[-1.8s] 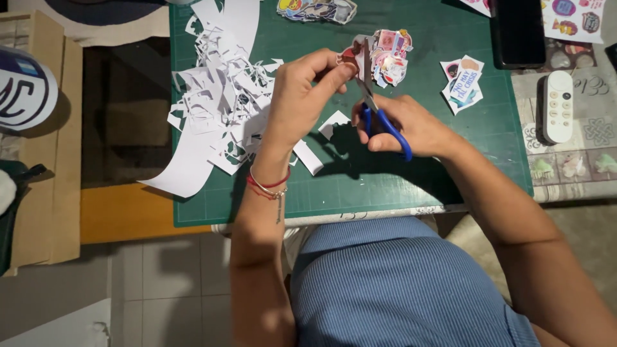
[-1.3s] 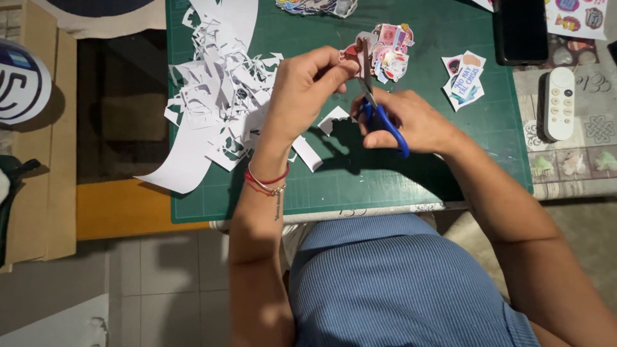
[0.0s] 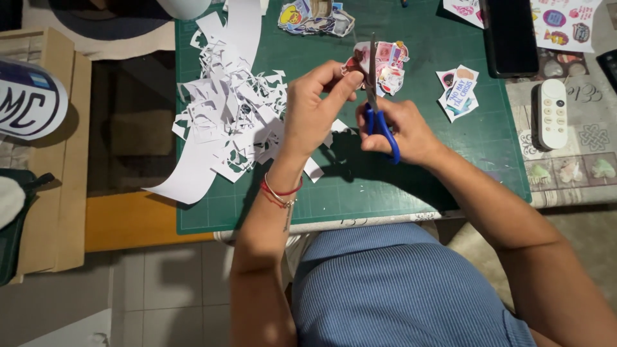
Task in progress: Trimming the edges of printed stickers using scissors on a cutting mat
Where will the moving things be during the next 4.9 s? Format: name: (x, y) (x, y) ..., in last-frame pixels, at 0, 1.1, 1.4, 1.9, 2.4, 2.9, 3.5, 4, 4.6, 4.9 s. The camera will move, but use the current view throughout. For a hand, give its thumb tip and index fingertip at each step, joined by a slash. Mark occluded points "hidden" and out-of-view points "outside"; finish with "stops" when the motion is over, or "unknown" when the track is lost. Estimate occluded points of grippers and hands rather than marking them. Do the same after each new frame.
red and brown sticker with white border: (358, 67) (350, 80) (349, 79) (357, 83) (355, 88) (351, 90) (362, 93) (360, 93) (368, 89) (366, 87)
left hand: (358, 77)/(351, 94) (341, 76)/(343, 84) (339, 74)/(340, 86) (348, 79)/(350, 86) (348, 83)/(350, 88) (346, 83)/(348, 89) (357, 88)/(357, 94) (354, 87)/(355, 94) (362, 92)/(360, 105) (365, 98)/(357, 107)
right hand: (361, 146)/(364, 126) (362, 151)/(369, 133) (360, 153)/(367, 135) (363, 157)/(354, 124) (361, 157)/(358, 129) (360, 157)/(364, 134) (367, 158)/(355, 129) (365, 156)/(359, 129) (362, 154)/(352, 112) (366, 157)/(366, 129)

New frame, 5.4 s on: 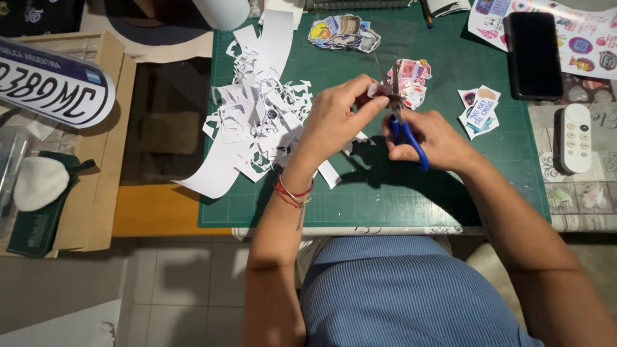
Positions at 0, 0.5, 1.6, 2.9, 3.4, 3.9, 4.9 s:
red and brown sticker with white border: (387, 93) (390, 97) (397, 105) (400, 96) (396, 99) (388, 105) (383, 112)
left hand: (385, 103)/(376, 101) (377, 90)/(373, 113) (387, 98)/(373, 120) (390, 93)/(370, 115) (386, 94)/(375, 114) (377, 96)/(369, 112) (378, 99)/(380, 102)
right hand: (380, 159)/(388, 137) (383, 160)/(387, 135) (387, 177)/(386, 139) (386, 163)/(389, 140) (384, 161)/(391, 142) (386, 165)/(395, 147) (386, 166)/(385, 144)

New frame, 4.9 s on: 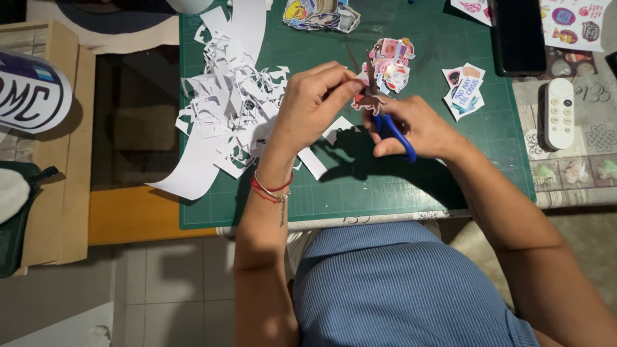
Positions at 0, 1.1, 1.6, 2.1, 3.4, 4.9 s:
red and brown sticker with white border: (366, 98) (366, 101) (371, 91) (365, 83) (373, 88) (365, 92)
left hand: (360, 84)/(363, 88) (360, 82)/(353, 101) (362, 78)/(360, 97) (358, 69)/(362, 78) (368, 74)/(368, 83) (365, 79)/(366, 92)
right hand: (372, 155)/(371, 131) (370, 158)/(369, 136) (362, 148)/(370, 126) (360, 141)/(369, 118) (372, 138)/(365, 118) (363, 151)/(364, 123)

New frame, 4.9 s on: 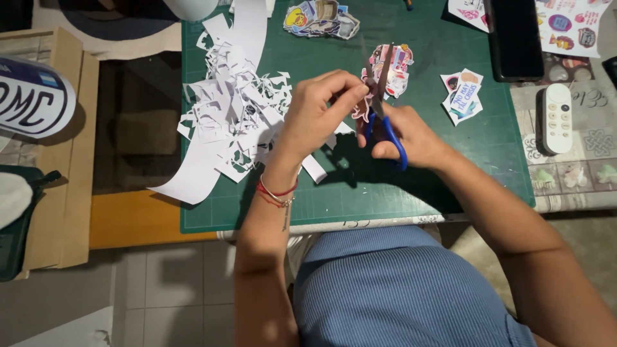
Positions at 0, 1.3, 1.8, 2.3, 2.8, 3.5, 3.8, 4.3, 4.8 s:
red and brown sticker with white border: (364, 98) (364, 79) (357, 74) (356, 74) (361, 77) (351, 76) stops
left hand: (364, 86)/(365, 99) (359, 83)/(368, 87) (356, 83)/(360, 84) (354, 77)/(352, 92) (362, 81)/(359, 94) (355, 82)/(359, 82) (351, 80)/(355, 83) (350, 80)/(354, 82) (354, 84)/(358, 87)

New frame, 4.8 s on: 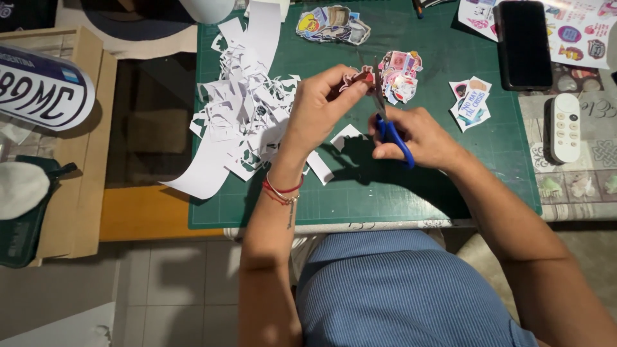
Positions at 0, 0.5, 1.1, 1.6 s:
red and brown sticker with white border: (361, 78) (357, 75) (362, 84) (375, 85)
left hand: (365, 85)/(368, 89) (364, 80)/(361, 90) (369, 89)/(368, 97) (381, 84)/(373, 106)

